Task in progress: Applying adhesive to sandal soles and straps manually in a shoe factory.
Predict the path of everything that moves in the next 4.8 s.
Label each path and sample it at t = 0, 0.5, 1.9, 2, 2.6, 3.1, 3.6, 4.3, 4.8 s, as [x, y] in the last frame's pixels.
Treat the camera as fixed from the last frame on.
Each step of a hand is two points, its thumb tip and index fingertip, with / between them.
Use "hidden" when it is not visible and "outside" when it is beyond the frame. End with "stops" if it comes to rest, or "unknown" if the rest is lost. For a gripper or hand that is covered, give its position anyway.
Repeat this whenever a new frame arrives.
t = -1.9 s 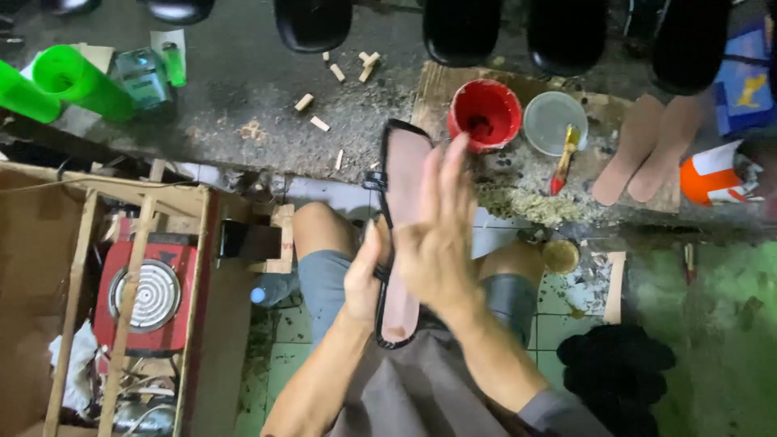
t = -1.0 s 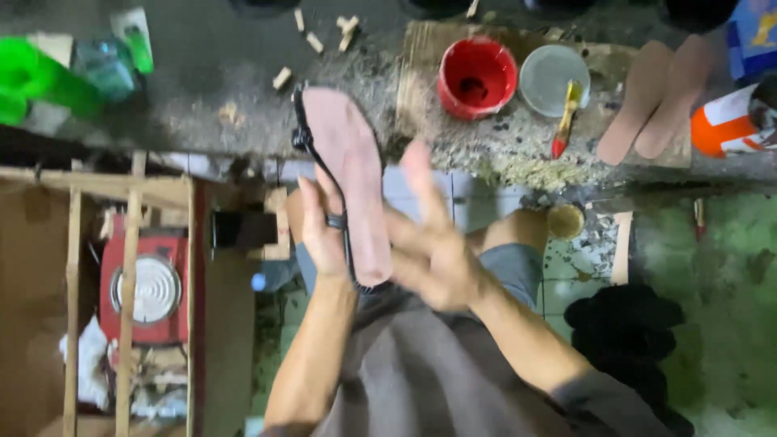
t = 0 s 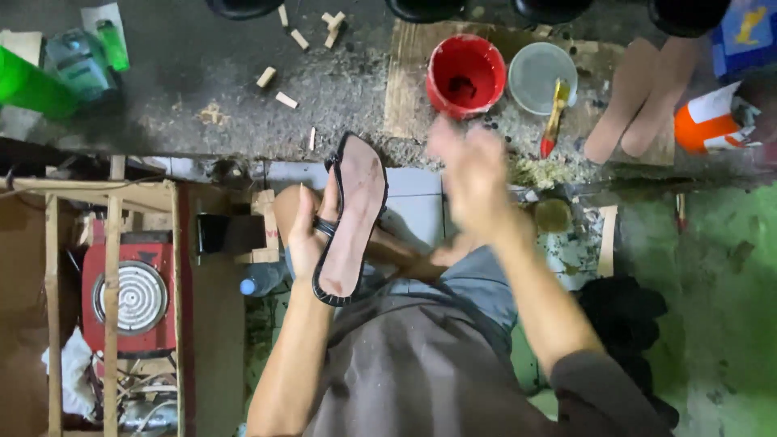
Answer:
black strappy sandal with pink underside: [352, 218] [353, 223] [369, 279] [370, 280] [363, 281] [355, 279] [342, 267] [358, 275] [356, 278]
left hand: [306, 193]/[336, 169] [319, 198]/[339, 172] [338, 274]/[370, 233] [350, 276]/[381, 231] [343, 281]/[370, 241] [332, 266]/[361, 228] [293, 231]/[348, 204] [317, 254]/[363, 222] [321, 255]/[363, 221]
right hand: [438, 163]/[432, 139] [521, 79]/[481, 117] [414, 263]/[399, 230] [418, 248]/[409, 210] [449, 230]/[417, 232] [379, 263]/[374, 225] [455, 76]/[495, 35] [390, 258]/[376, 219] [389, 271]/[373, 238]

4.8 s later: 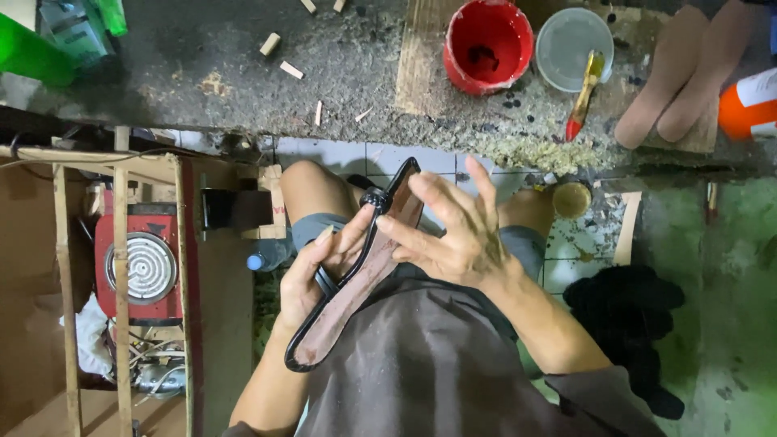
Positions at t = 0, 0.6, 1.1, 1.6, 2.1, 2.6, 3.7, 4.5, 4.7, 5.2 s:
black strappy sandal with pink underside: [358, 267] [362, 266] [361, 266] [360, 261] [363, 257] [354, 236] [377, 228] [368, 205] stops
left hand: [321, 242]/[368, 207] [328, 242]/[375, 208] [328, 235]/[380, 207] [329, 230]/[379, 199] [322, 213]/[377, 193] [306, 216]/[350, 188] [329, 221]/[372, 185] [325, 218]/[367, 175] [329, 221]/[366, 177] [324, 228]/[371, 182]
right hand: [392, 262]/[376, 227] [401, 260]/[383, 223] [395, 276]/[376, 242] [391, 279]/[372, 244] [471, 116]/[462, 79] [486, 112]/[471, 98] [388, 276]/[369, 238] [387, 264]/[375, 222] [376, 275]/[365, 239] [393, 281]/[366, 249]

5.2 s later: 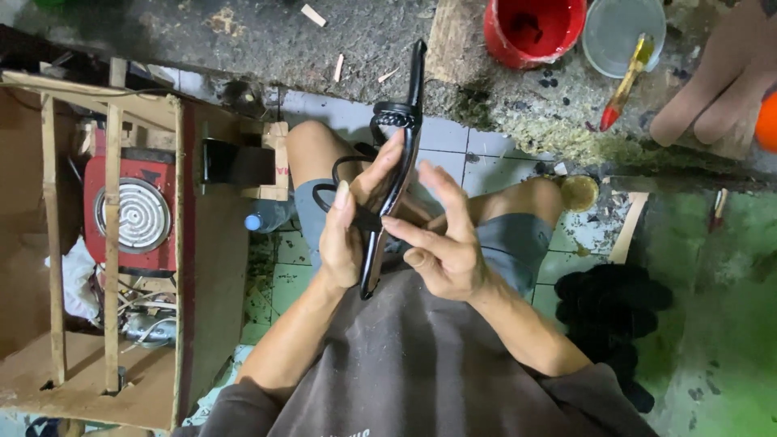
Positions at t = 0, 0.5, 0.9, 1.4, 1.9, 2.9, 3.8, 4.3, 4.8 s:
black strappy sandal with pink underside: [397, 174] [401, 179] [391, 183] [403, 191] [402, 184] [379, 154] [400, 160] [382, 158] [404, 140]
left hand: [345, 193]/[398, 148] [361, 187]/[389, 135] [338, 181]/[374, 135] [360, 175]/[395, 141] [368, 187]/[395, 138] [325, 158]/[352, 133] [346, 178]/[383, 139] [306, 159]/[360, 132] [307, 167]/[360, 108]
right hand: [412, 257]/[386, 220] [391, 261]/[422, 202] [495, 112]/[557, 67] [446, 189]/[469, 143] [425, 215]/[442, 202] [548, 50]/[540, 25] [371, 243]/[364, 211] [532, 10]/outside [397, 250]/[372, 198]

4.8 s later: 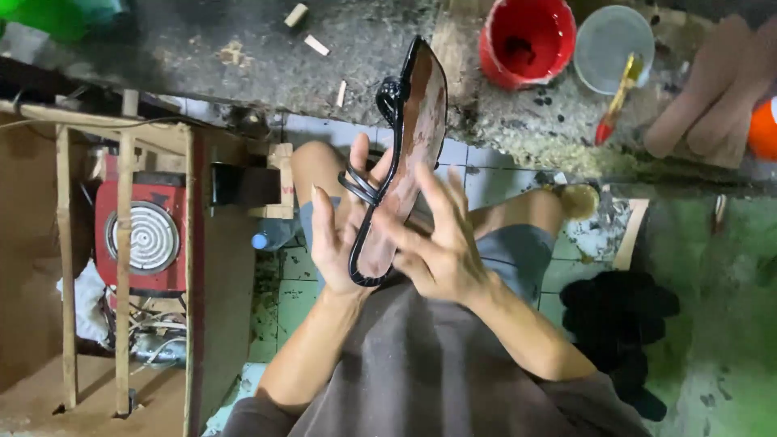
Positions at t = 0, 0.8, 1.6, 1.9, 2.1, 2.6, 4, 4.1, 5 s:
black strappy sandal with pink underside: [404, 164] [403, 168] [418, 168] [420, 169] [419, 167] [413, 163] [411, 170] [416, 185] [410, 245]
left hand: [313, 192]/[361, 134] [313, 209]/[355, 141] [321, 204]/[370, 143] [326, 208]/[374, 145] [322, 202]/[371, 140] [318, 183]/[377, 127] [325, 187]/[382, 140] [334, 187]/[391, 148] [402, 173]/[453, 196]
right hand: [400, 270]/[375, 220] [402, 270]/[381, 235] [407, 262]/[390, 220] [401, 283]/[379, 244] [395, 308]/[366, 276] [390, 300]/[366, 262] [390, 302]/[368, 256] [407, 271]/[383, 223] [405, 278]/[386, 235]

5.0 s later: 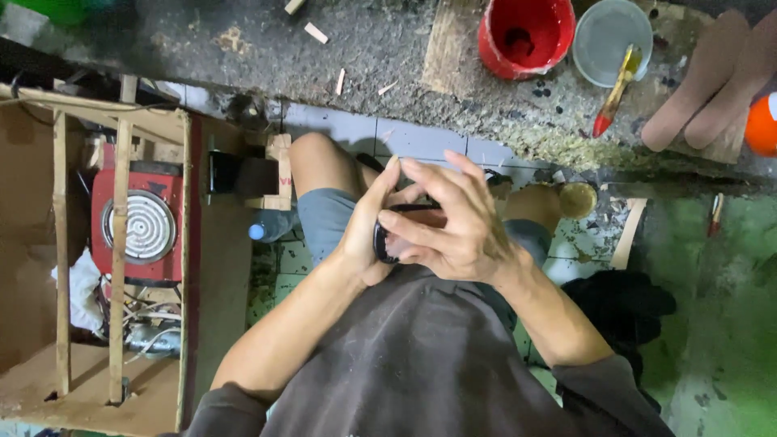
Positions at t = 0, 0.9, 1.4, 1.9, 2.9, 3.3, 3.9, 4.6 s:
black strappy sandal with pink underside: [407, 233] [409, 229] [409, 231] [414, 232] [407, 216] [395, 214] [367, 167] [285, 221]
left hand: [400, 160]/[450, 185] [409, 176]/[434, 209] [404, 167]/[433, 192] [410, 172]/[436, 208] [387, 146]/[395, 173] [381, 160]/[424, 193] [295, 158]/[312, 139] [236, 173]/[256, 197]
right hand: [400, 262]/[382, 220] [400, 262]/[383, 227] [406, 268]/[386, 222] [407, 271]/[378, 232] [404, 313]/[392, 281] [398, 250]/[375, 202] [464, 188]/[469, 183] [527, 22]/[513, 9]

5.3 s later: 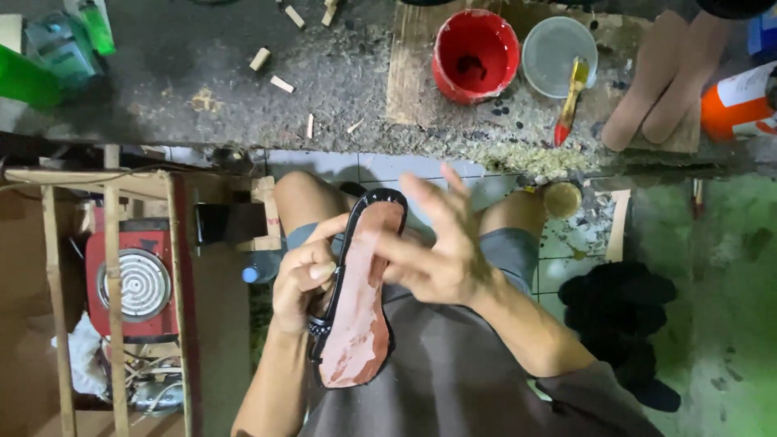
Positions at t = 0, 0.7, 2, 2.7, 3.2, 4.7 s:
black strappy sandal with pink underside: [359, 289] [360, 300] [365, 308] [339, 294] [361, 301] [366, 292]
left hand: [325, 270]/[328, 286] [337, 272]/[336, 293] [351, 271]/[349, 291] [306, 245]/[313, 282] [344, 263]/[350, 280] [356, 247]/[364, 265]
right hand: [382, 277]/[366, 242] [402, 260]/[387, 226] [391, 261]/[379, 223] [475, 51]/[517, 10] [389, 285]/[367, 246] [408, 290]/[381, 255]

